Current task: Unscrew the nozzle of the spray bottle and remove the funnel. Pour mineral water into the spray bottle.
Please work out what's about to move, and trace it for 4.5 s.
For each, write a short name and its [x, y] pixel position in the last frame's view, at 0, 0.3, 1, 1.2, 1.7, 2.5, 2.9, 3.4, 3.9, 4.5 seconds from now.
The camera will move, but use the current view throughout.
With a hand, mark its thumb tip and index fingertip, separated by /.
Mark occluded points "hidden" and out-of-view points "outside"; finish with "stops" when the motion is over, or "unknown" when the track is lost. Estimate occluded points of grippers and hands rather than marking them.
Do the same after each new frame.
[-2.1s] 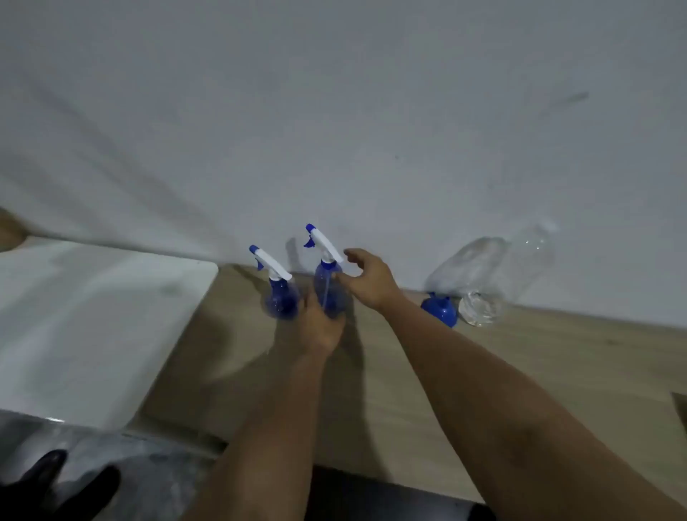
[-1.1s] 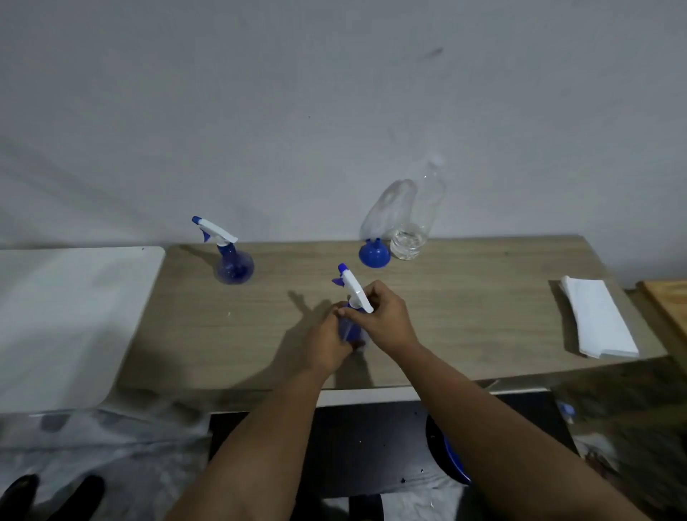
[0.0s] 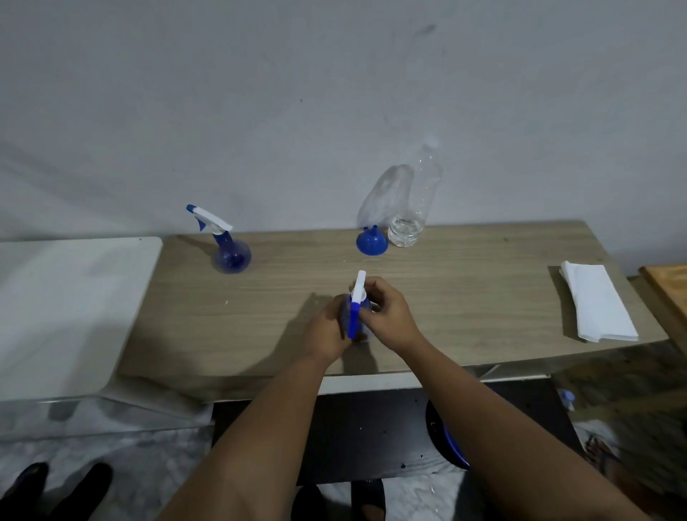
translucent blue spray bottle: [354, 321] [355, 321] [358, 311] [358, 312] [357, 288] [356, 273] [362, 290] [361, 298] [368, 296] [368, 296]
white and blue spray nozzle: [357, 298] [357, 297] [410, 248] [404, 324] [396, 333] stops
blue funnel: [371, 241] [371, 241] [371, 241] [371, 241] [371, 241] [368, 246] [368, 231] [362, 259] [372, 266] [372, 266]
left hand: [358, 327]/[356, 309] [356, 327]/[355, 310] [370, 339]/[355, 305] [366, 335]/[354, 302] [366, 316]/[353, 285] [361, 305]/[352, 274] [370, 322]/[355, 292] [372, 317]/[359, 287] [340, 311]/[341, 285] [440, 187]/[414, 153]
right hand: [358, 310]/[358, 293] [354, 308]/[359, 292] [416, 265]/[410, 260] [415, 332]/[417, 334] [389, 268]/[400, 248] [364, 259]/[375, 240] [355, 240]/[375, 213] [357, 288]/[378, 248] [383, 272]/[412, 227] [421, 151]/[428, 143]

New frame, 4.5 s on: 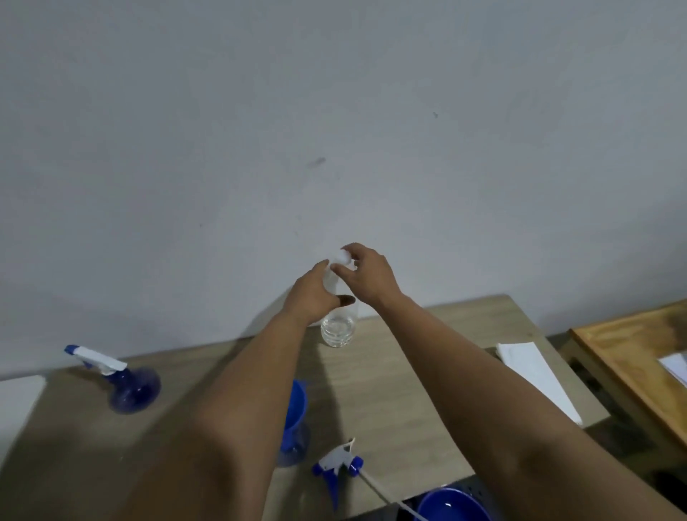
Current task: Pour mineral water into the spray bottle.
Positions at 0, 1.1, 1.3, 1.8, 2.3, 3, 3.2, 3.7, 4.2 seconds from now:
blue funnel: [295, 404] [295, 404] [295, 404] [295, 404] [295, 404] [295, 404] [295, 404] [295, 404] [278, 412]
clear plastic water bottle: [339, 303] [370, 388] [372, 386] [374, 384] [376, 385] [376, 372] [377, 372] [389, 343] [369, 403]
white bottle cap: [342, 256] [386, 343] [391, 341] [397, 345] [401, 346] [424, 435] [426, 444] [437, 476] hidden
left hand: [357, 298]/[329, 261] [400, 371]/[372, 328] [404, 371]/[377, 328] [409, 371]/[378, 326] [410, 373]/[384, 332] [403, 370]/[379, 331] [403, 370]/[378, 331] [379, 328]/[352, 295] [298, 447]/[255, 363]
right hand: [332, 265]/[340, 253] [374, 354]/[380, 337] [376, 349]/[392, 335] [383, 351]/[389, 334] [387, 349]/[391, 335] [418, 438]/[419, 429] [380, 425]/[405, 371] [369, 348]/[401, 312] [314, 405]/[335, 330]

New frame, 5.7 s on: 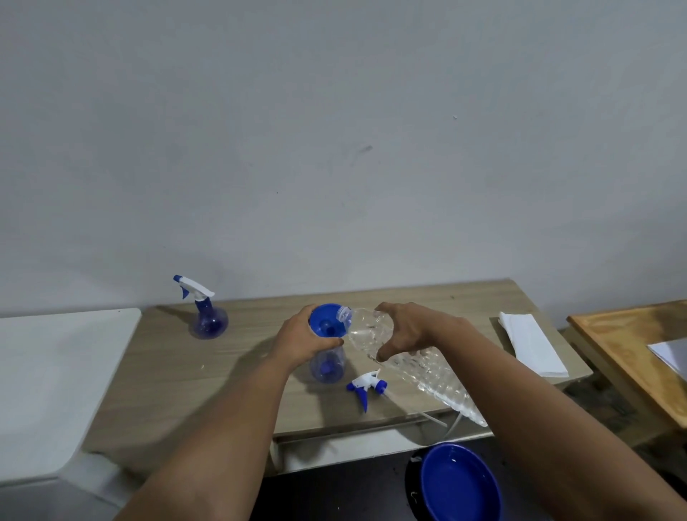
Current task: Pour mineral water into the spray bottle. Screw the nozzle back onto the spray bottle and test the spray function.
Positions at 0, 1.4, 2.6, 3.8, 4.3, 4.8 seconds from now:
blue funnel: [327, 320] [329, 320] [329, 322] [324, 320] [338, 282] [343, 325]
clear plastic water bottle: [408, 358] [411, 361] [399, 293] [393, 288] stops
left hand: [343, 345]/[328, 314] [343, 342]/[331, 313] [344, 367]/[327, 340] [336, 364]/[330, 351] [342, 368]/[333, 342] [336, 379]/[328, 352]
right hand: [380, 360]/[377, 312] [382, 363]/[381, 315] [382, 296]/[408, 273] [328, 338]/[335, 313] [328, 293]/[328, 264] [332, 344]/[346, 320]

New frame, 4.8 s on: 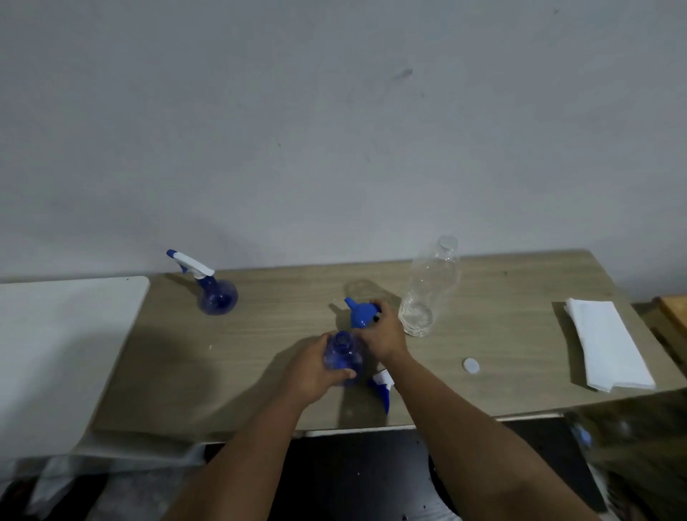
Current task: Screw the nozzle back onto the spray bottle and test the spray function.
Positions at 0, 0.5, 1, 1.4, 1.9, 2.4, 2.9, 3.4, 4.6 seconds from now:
translucent blue spray bottle: [342, 357] [341, 358] [343, 364] [345, 364] [344, 367] [344, 370] stops
white and blue spray nozzle: [382, 382] [382, 382] [381, 381] [383, 297] [349, 285] [343, 325] [340, 344] [338, 348] [343, 335]
left hand: [351, 380]/[344, 346] [355, 380]/[344, 343] [354, 385]/[344, 350] [352, 387]/[341, 354] [355, 380]/[347, 350] [349, 389]/[346, 361] [339, 386]/[344, 353] [335, 382]/[339, 362] [351, 383]/[350, 357]
right hand: [350, 337]/[368, 306] [371, 349]/[379, 325] [401, 386]/[406, 376] [384, 312]/[387, 316] [348, 299]/[348, 280] [346, 339]/[340, 329] [346, 359]/[346, 336] [345, 366]/[346, 335] [345, 367]/[350, 348]

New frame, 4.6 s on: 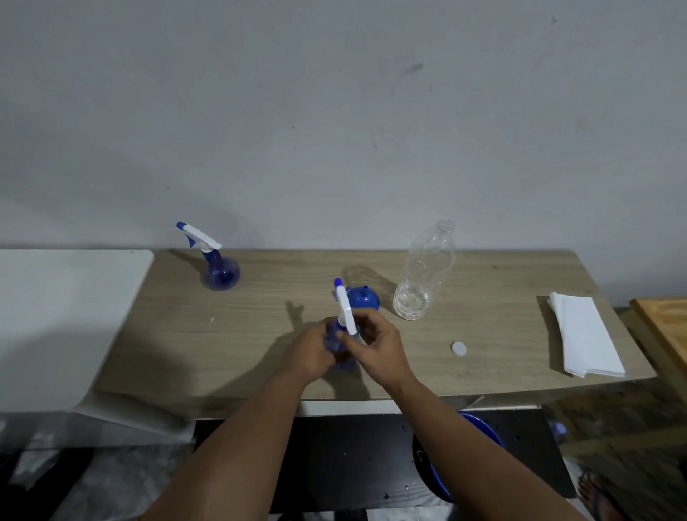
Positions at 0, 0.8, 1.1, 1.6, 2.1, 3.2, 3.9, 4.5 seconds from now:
translucent blue spray bottle: [341, 344] [341, 345] [341, 345] [347, 365] [338, 415] [332, 442] [347, 478] [350, 468]
white and blue spray nozzle: [345, 306] [347, 308] [348, 306] [353, 297] [282, 344] [289, 365] [313, 406] [312, 396]
left hand: [348, 353]/[349, 331] [351, 352]/[347, 330] [348, 348]/[345, 331] [313, 363]/[302, 344] [246, 386]/[226, 368] [245, 393]/[218, 370] [252, 400]/[225, 375] [253, 398]/[227, 372]
right hand: [344, 337]/[350, 320] [343, 332]/[346, 315] [338, 328]/[345, 323] [346, 312]/[331, 293] [284, 366]/[276, 368] [288, 383]/[294, 385] [310, 418]/[317, 422] [311, 410]/[318, 414]

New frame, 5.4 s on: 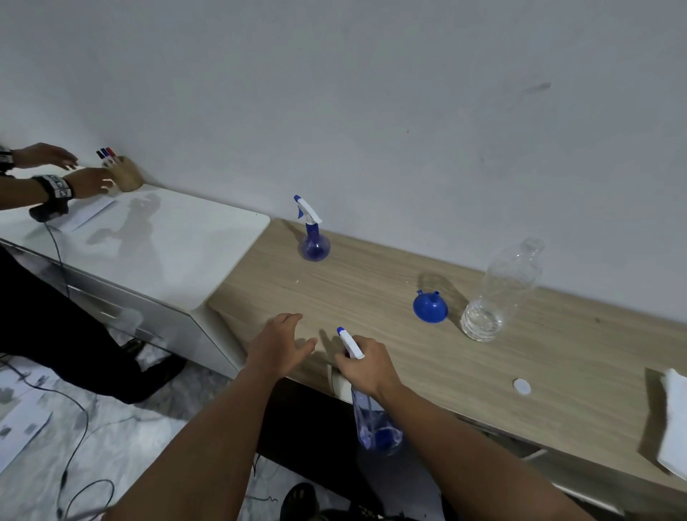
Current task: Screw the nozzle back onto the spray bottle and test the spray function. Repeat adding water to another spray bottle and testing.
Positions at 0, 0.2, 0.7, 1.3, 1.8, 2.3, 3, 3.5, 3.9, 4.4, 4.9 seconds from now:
translucent blue spray bottle: [376, 423] [377, 423] [379, 423] [375, 419] [362, 403] [359, 327] [361, 250] stops
white and blue spray nozzle: [350, 343] [350, 344] [350, 345] [347, 336] [336, 320] [349, 259] [360, 212] stops
round dark blue spray bottle: [313, 242] [313, 242] [313, 242] [313, 242] [313, 242] [313, 242] [313, 242] [315, 243] [309, 247] [375, 319] [437, 356]
left hand: [314, 340]/[300, 315] [314, 339]/[300, 314] [314, 338]/[300, 312] [312, 336]/[298, 311] [304, 326]/[292, 305] [339, 325]/[330, 296] [365, 253]/[360, 245] [312, 253]/[302, 237] [307, 257]/[308, 250] [371, 335]/[380, 313] [432, 355]/[436, 343]
right hand: [341, 356]/[356, 362] [340, 357]/[355, 364] [339, 359]/[353, 365] [337, 352]/[352, 358] [330, 336]/[342, 343] [345, 271]/[350, 276] [355, 228]/[361, 226] [322, 245]/[322, 232] [302, 234]/[310, 233] [371, 310]/[380, 303] [433, 345]/[446, 344]

